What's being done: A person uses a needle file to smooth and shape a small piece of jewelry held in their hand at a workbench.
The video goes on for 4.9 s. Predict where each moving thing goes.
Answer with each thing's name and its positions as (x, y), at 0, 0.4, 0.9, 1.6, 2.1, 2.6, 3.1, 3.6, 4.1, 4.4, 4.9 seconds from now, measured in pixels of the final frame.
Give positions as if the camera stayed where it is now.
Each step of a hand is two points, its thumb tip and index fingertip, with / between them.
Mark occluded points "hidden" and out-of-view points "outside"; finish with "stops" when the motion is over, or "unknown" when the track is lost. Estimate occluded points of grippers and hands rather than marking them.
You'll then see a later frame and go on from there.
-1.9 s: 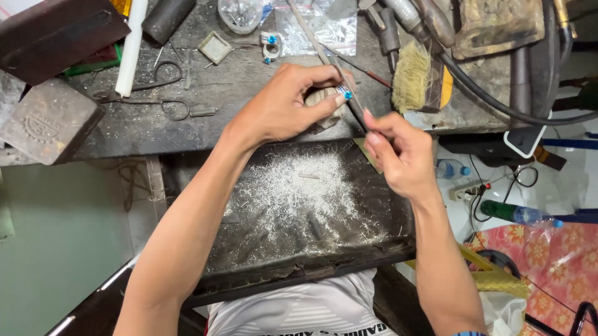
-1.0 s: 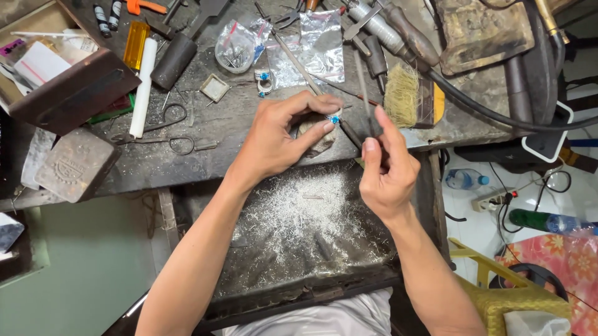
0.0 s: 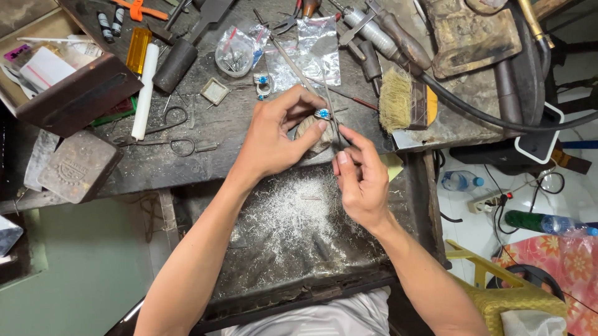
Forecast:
right hand: (345, 156)/(341, 129) (341, 158)/(341, 128) (339, 160)/(340, 131) (339, 161)/(340, 132) (342, 160)/(341, 128) (342, 158)/(341, 130) (339, 165)/(340, 138) (339, 147)/(338, 119) (342, 155)/(338, 128) (344, 144)/(336, 116) (343, 154)/(334, 135)

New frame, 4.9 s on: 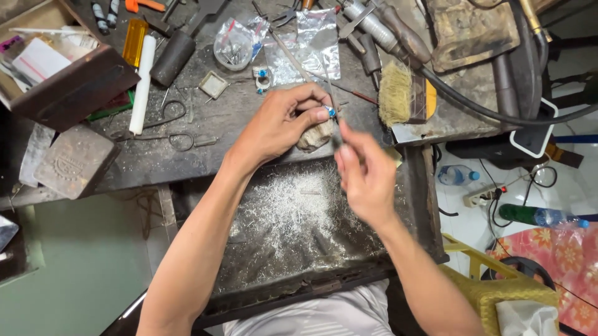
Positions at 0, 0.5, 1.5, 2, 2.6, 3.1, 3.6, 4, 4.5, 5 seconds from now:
metal needle file: (335, 107) (335, 139) (342, 104) (337, 129) (335, 107) (331, 100) (336, 113) (333, 108) (344, 108) (345, 126)
left hand: (329, 114)/(333, 110) (329, 114)/(335, 109) (329, 111)/(336, 103) (333, 109)/(340, 99) (332, 110)/(339, 106) (333, 111)/(341, 107) (332, 109)/(337, 111) (331, 113)/(335, 112) (331, 112)/(340, 104) (329, 111)/(341, 99)
right hand: (344, 149)/(335, 129) (335, 178)/(323, 168) (346, 139)/(341, 117) (341, 173)/(339, 148) (344, 143)/(330, 138) (345, 133)/(332, 126) (353, 141)/(338, 136) (349, 134)/(335, 131) (360, 136)/(352, 104) (354, 164)/(351, 133)

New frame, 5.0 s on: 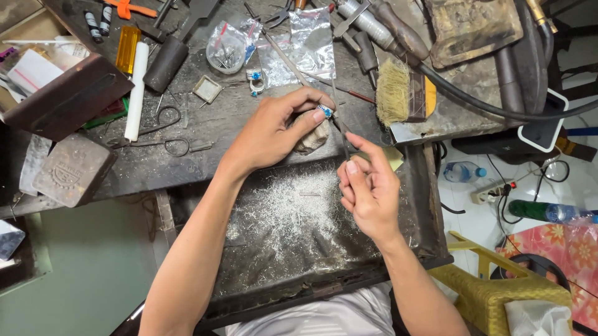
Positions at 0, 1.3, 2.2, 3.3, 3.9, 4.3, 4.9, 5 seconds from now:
metal needle file: (341, 128) (332, 115) (333, 130) (330, 107) (340, 124) (340, 119) (332, 110) (339, 120)
left hand: (323, 113)/(335, 101) (316, 113)/(332, 105) (317, 114)/(334, 103) (315, 118)/(332, 106) stops
right hand: (351, 166)/(347, 135) (329, 154)/(319, 140) (333, 175)/(321, 167) (347, 142)/(333, 136) (360, 153)/(345, 146) (362, 144)/(348, 139) (354, 140)/(338, 131) (362, 154)/(346, 149)

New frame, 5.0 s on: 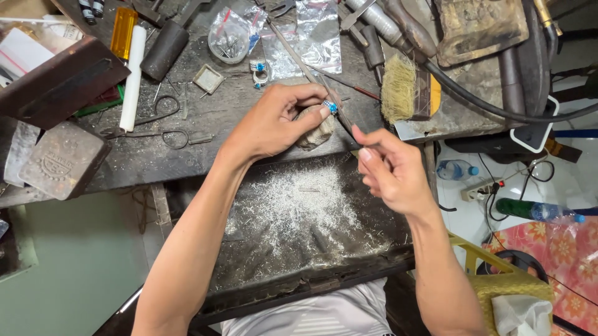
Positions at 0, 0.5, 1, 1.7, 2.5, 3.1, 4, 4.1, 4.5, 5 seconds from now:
metal needle file: (344, 116) (338, 107) (337, 96) (339, 101) (336, 113) (339, 102) (337, 93) (337, 100) (335, 101) (339, 131)
right hand: (367, 152)/(351, 146) (354, 146)/(340, 142) (345, 137)/(332, 129) (333, 142)/(326, 128) (327, 154)/(321, 141) (340, 145)/(330, 136) (341, 133)/(331, 122) (341, 145)/(329, 136) (339, 148)/(328, 142) (339, 173)/(328, 168)

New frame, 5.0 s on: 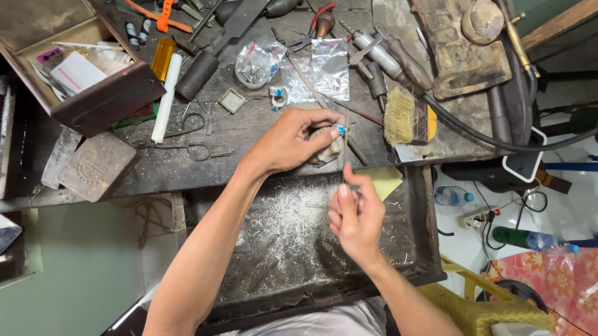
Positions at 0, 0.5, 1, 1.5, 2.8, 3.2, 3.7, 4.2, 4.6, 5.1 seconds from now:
metal needle file: (346, 151) (348, 140) (341, 118) (343, 125) (345, 143) (344, 136) (341, 141) (345, 140) (345, 132) (345, 139)
right hand: (344, 190)/(335, 184) (354, 176)/(343, 176) (356, 153)/(344, 147) (360, 158)/(348, 154) (347, 178)/(339, 174) (341, 172)/(333, 166) (334, 173)/(326, 165) (343, 175)/(335, 167) (338, 168)/(329, 159) (343, 177)/(334, 170)

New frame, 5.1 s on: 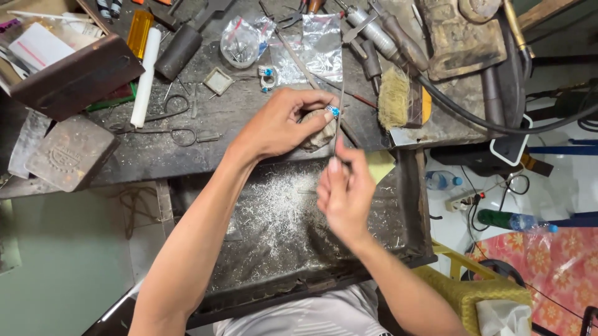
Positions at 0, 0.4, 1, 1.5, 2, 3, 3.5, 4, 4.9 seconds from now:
silver ring with blue stone: (333, 111) (334, 112) (333, 112) (333, 113) (333, 111) (323, 100) (321, 107) stops
metal needle file: (339, 124) (340, 128) (339, 103) (332, 101) (346, 98) (359, 99) (331, 116) (332, 112) (328, 132)
left hand: (326, 121)/(342, 107) (326, 121)/(341, 105) (326, 119)/(342, 104) (325, 121)/(343, 106) (328, 120)/(341, 110) (321, 105)/(336, 91) (321, 112)/(325, 99) (319, 114)/(327, 93) (319, 112)/(325, 104)
right hand: (337, 164)/(327, 157) (341, 166)/(331, 163) (347, 138)/(336, 135) (351, 131)/(341, 125) (361, 118)/(345, 100) (367, 136)/(364, 109) (343, 152)/(343, 122) (339, 156)/(337, 126) (323, 179)/(329, 146)

